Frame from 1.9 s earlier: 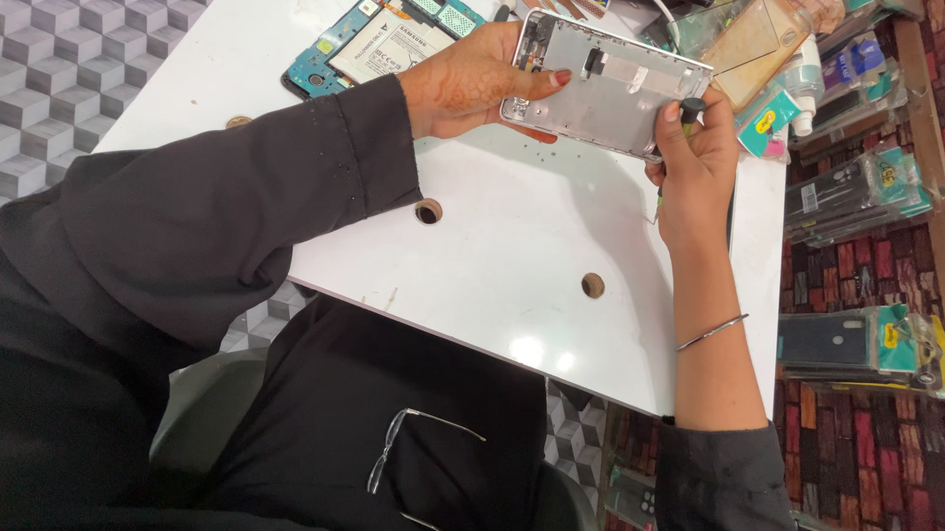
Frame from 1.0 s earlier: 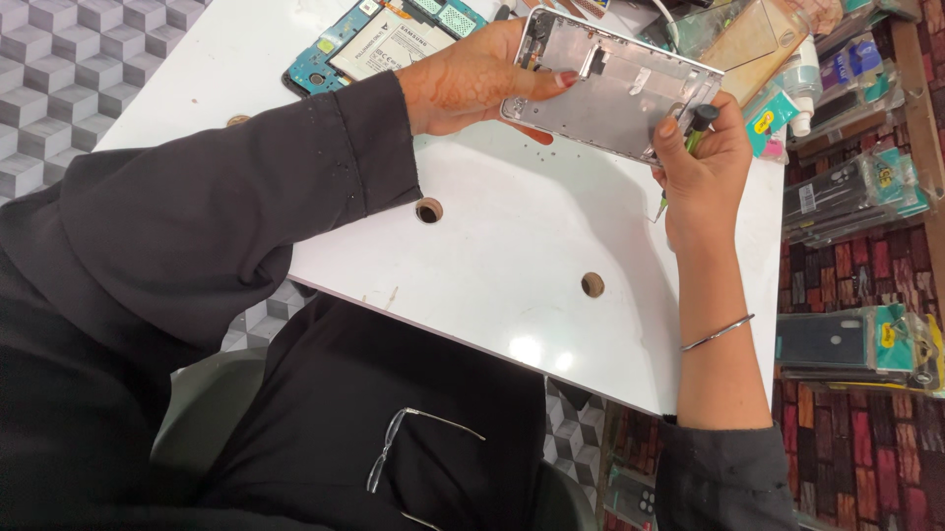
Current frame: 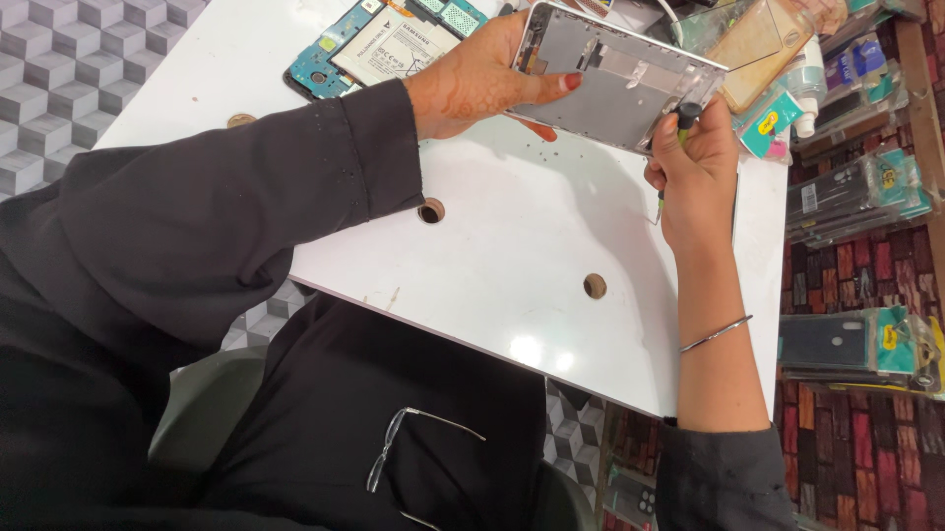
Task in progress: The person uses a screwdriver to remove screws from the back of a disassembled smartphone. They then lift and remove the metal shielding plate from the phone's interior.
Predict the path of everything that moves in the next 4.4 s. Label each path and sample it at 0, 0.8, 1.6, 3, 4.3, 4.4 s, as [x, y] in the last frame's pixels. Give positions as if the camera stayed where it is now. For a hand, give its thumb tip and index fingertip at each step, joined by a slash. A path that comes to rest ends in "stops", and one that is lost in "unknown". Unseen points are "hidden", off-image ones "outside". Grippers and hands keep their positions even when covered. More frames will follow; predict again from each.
silver smartphone frame: [617, 81] [621, 90] [622, 92] [490, 183] [538, 242] [536, 243]
green and black screwdriver: [678, 150] [692, 154] [691, 153] [595, 147] [553, 183] [553, 183]
left hand: [578, 89]/[590, 49] [559, 33]/[592, 48] [561, 41]/[593, 59] [491, 103]/[492, 99] [480, 175]/[485, 169] [485, 180]/[486, 168]
right hand: [667, 110]/[672, 97] [658, 110]/[676, 103] [662, 111]/[678, 103] [583, 151]/[588, 144] [544, 194]/[531, 177] [549, 197]/[529, 180]

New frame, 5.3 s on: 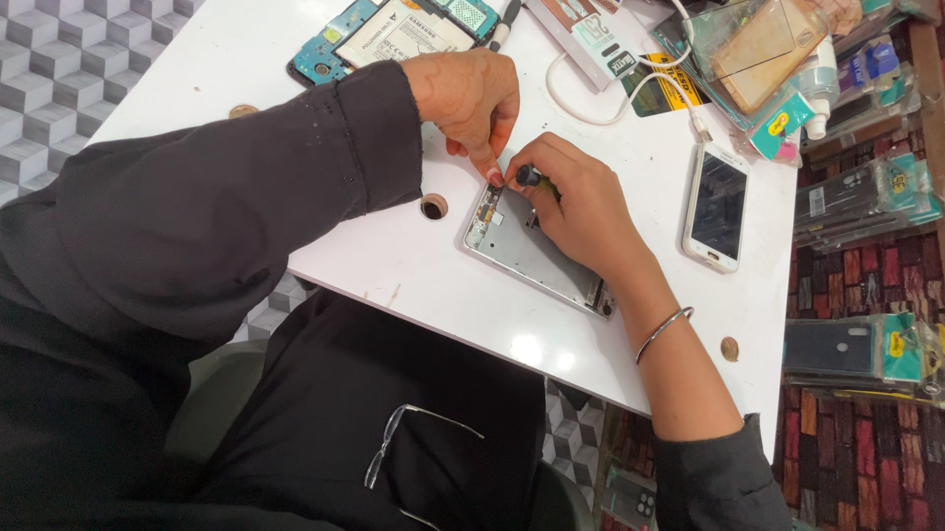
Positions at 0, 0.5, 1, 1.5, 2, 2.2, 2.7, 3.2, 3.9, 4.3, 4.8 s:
green and black screwdriver: [549, 187] [551, 186] [554, 184] [643, 150] [608, 126] [589, 135] [581, 134] stops
right hand: [524, 191]/[516, 175] [523, 191]/[514, 176] [533, 194]/[520, 177] [673, 129]/[629, 129] [586, 142]/[717, 77] [560, 149]/[656, 83] [549, 154]/[638, 84] stops

